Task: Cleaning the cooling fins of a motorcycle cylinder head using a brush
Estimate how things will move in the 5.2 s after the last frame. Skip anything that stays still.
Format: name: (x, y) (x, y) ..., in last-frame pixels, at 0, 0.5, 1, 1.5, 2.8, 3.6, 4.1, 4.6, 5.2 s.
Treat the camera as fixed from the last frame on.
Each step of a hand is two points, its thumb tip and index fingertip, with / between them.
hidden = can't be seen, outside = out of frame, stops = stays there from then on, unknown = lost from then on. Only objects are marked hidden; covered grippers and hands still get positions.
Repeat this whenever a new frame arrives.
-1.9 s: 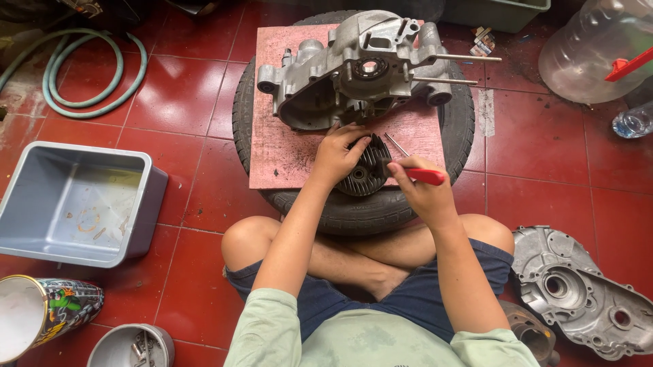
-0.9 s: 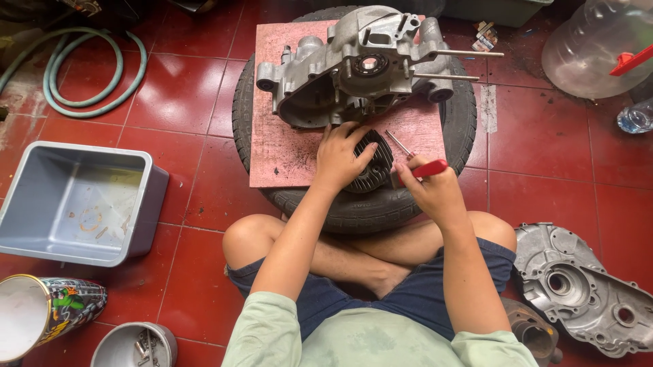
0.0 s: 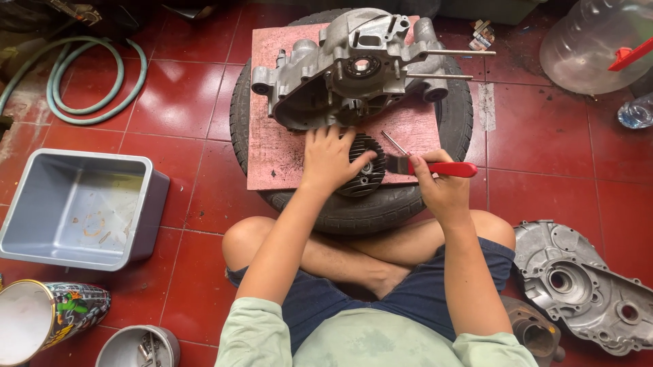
red-handled brush: (426, 167) (413, 174) (410, 169) (409, 161) (399, 176) (390, 186) (395, 188) (395, 173) (399, 168)
left hand: (374, 156)/(353, 132) (363, 152)/(343, 137) (360, 150)/(360, 137) (354, 156)/(350, 139) (350, 144)/(350, 140) stops
right hand: (414, 157)/(416, 165) (401, 167)/(404, 169) (395, 160)/(402, 171) (400, 150)/(401, 159) (381, 169)/(387, 171) (368, 179)/(375, 182) (374, 183)/(381, 188) (376, 167)/(381, 171) (379, 161)/(383, 167)

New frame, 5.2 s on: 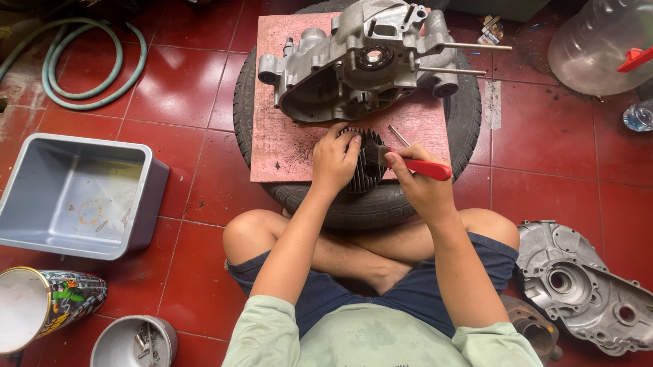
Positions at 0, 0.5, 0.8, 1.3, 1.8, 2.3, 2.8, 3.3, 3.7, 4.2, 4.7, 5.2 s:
red-handled brush: (409, 164) (397, 177) (398, 176) (408, 165) (398, 176) (403, 174) (396, 180) (402, 175) (394, 178) (395, 179) (390, 175) (381, 185)
right hand: (389, 155)/(393, 162) (379, 175)/(389, 182) (377, 173)/(389, 182) (391, 154)/(396, 162) (376, 174)/(385, 181) (378, 163)/(384, 171) (376, 176)/(386, 185) (380, 165)/(384, 169) (373, 171)/(380, 174) (373, 177)/(380, 183) (371, 168)/(374, 170) (363, 189)/(371, 191)

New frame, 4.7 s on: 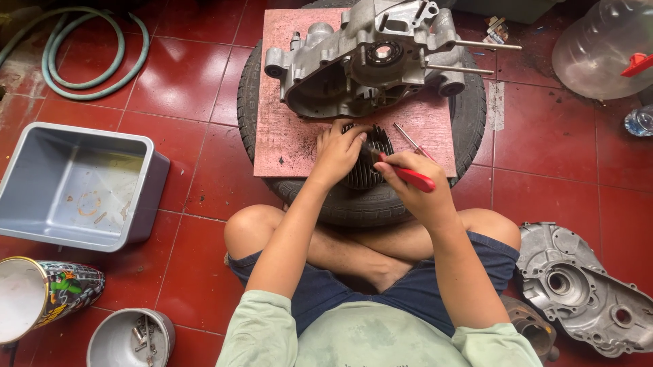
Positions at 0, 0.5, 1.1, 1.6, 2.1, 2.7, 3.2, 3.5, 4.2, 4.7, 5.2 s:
red-handled brush: (398, 171) (389, 182) (388, 183) (387, 174) (384, 190) (396, 186) (396, 177) stops
left hand: (364, 135)/(369, 129) (363, 135)/(367, 126) (353, 123)/(361, 123) (353, 124)/(358, 124) (365, 143)/(366, 125) (365, 147)/(360, 117) (379, 138)/(380, 121) (376, 136)/(375, 119) (375, 136)/(368, 119) (373, 134)/(367, 124) (348, 118)/(361, 130)
right hand: (378, 164)/(382, 166) (370, 185)/(378, 187) (369, 184)/(380, 188) (367, 168)/(373, 170) (367, 190)/(375, 192) (376, 185)/(383, 183) (373, 172)/(378, 173) (376, 177)/(377, 175) (382, 176)/(380, 172) (381, 184)/(381, 180) (379, 181)/(376, 176)

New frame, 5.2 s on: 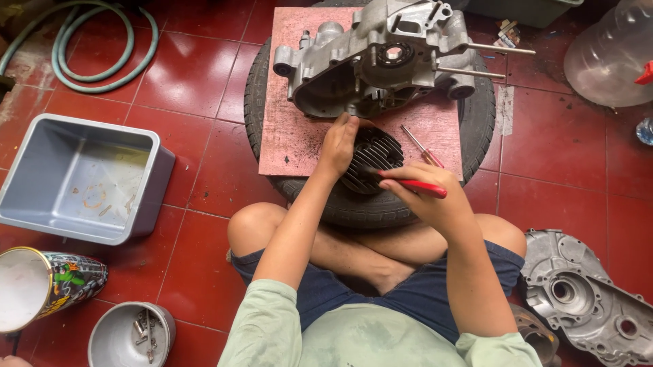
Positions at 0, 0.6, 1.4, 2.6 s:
red-handled brush: (404, 182) (391, 181) (397, 172) (424, 196)
left hand: (354, 118)/(366, 131) (342, 118)/(371, 128) (341, 119)/(371, 125) (376, 131)/(370, 127)
right hand: (384, 182)/(380, 178) (371, 184)/(371, 180) (374, 172)/(375, 170) (405, 194)/(406, 192)

